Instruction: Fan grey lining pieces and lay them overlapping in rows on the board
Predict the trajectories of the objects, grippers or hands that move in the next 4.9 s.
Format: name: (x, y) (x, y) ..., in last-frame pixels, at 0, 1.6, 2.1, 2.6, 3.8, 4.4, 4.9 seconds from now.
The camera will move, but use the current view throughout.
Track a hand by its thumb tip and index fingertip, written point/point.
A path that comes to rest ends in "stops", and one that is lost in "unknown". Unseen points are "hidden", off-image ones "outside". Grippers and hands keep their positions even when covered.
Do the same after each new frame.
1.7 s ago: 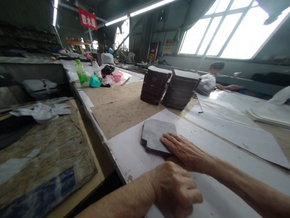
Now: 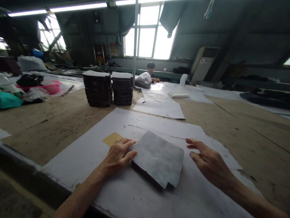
stack of grey lining pieces: (159, 158) hidden hidden (190, 170) (173, 155) (176, 160) (172, 158)
left hand: (136, 152)/(138, 142) (134, 148)/(133, 136) (132, 145)/(131, 136) (133, 149)/(135, 140) (161, 147)/(159, 143) (165, 153)/(165, 143) (164, 152)/(163, 142)

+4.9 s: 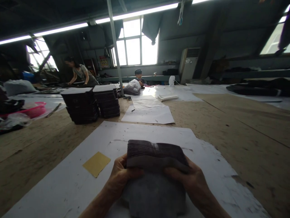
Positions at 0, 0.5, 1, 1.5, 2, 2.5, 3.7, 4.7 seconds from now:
stack of grey lining pieces: (155, 177) (155, 173) (155, 173) (154, 172) (156, 172) (155, 172) (154, 171) (152, 173)
left hand: (143, 174)/(144, 159) (145, 169)/(144, 158) (145, 168)/(144, 158) (146, 168)/(145, 158) (145, 169)/(145, 158) (146, 168)/(145, 157) (145, 168)/(145, 158) (144, 164)/(145, 159)
right hand: (166, 167)/(167, 155) (172, 160)/(175, 145) (174, 160)/(174, 150) (175, 159)/(175, 150) (176, 164)/(178, 157) (173, 163)/(175, 157) (178, 164)/(175, 157) (168, 180)/(165, 162)

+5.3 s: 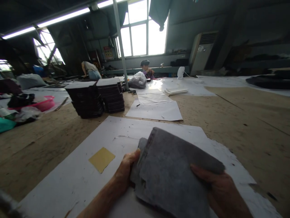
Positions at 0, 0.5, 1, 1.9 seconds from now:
stack of grey lining pieces: (177, 174) (208, 162) (171, 191) outside
smaller stack of grey lining pieces: (139, 159) (143, 161) (121, 147) (121, 147)
left hand: (140, 149)/(148, 158) (134, 153)/(134, 147) (128, 164)/(125, 139) outside/(147, 210)
right hand: (190, 165)/(190, 161) (210, 160)/(211, 159) (186, 183)/(184, 166) (191, 214)/(176, 189)

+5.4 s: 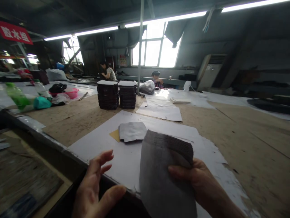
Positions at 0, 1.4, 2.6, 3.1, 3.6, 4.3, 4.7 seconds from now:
stack of grey lining pieces: (167, 174) (179, 161) (173, 159) (173, 158) (174, 161) (176, 156) (176, 153)
right hand: (171, 170)/(169, 167) (193, 147)/(189, 146) (187, 152)/(186, 143) (187, 148)/(187, 144) (187, 151)/(187, 144) (186, 150)/(185, 146) (186, 150)/(187, 147)

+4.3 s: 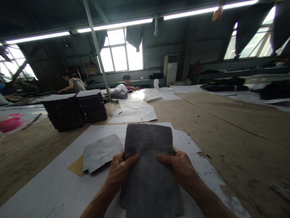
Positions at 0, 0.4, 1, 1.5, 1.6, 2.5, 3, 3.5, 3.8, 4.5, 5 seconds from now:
stack of grey lining pieces: (150, 170) (150, 165) (151, 164) (150, 173) (150, 180) (149, 163) (151, 165) (159, 181) (160, 200) (157, 184) (158, 179)
left hand: (139, 156)/(139, 157) (140, 157)/(142, 156) (142, 160)/(143, 155) (140, 159)/(138, 153) (140, 161)/(141, 158) (141, 160)/(140, 153) (141, 160)/(141, 153) (143, 163)/(142, 155) (147, 177)/(143, 172) (145, 165)/(144, 163) (143, 168)/(143, 158)
right hand: (159, 158)/(158, 151) (159, 157)/(160, 152) (160, 162)/(158, 157) (157, 165)/(156, 155) (158, 165)/(157, 152) (161, 158)/(158, 150) (161, 161)/(159, 151) (169, 157)/(166, 152) (165, 174)/(166, 169) (163, 163)/(163, 159) (164, 162)/(160, 163)

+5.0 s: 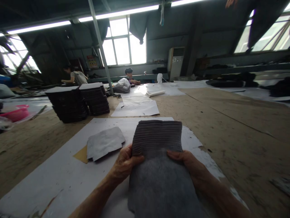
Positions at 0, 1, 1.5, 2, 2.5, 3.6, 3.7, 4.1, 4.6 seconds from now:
stack of grey lining pieces: (159, 168) (158, 161) (160, 155) (159, 141) (157, 129) (157, 129) (157, 129) (157, 131) (155, 122)
left hand: (145, 157)/(145, 148) (146, 155)/(145, 152) (149, 154)/(151, 148) (153, 148)/(152, 149) (142, 140)/(134, 136) unknown
right hand: (166, 153)/(162, 153) (165, 152)/(166, 148) (167, 150)/(168, 147) (169, 146)/(167, 147) (173, 142)/(178, 136) (166, 144)/(166, 132) (166, 144)/(166, 134) (165, 139)/(166, 136) (167, 128)/(164, 130)

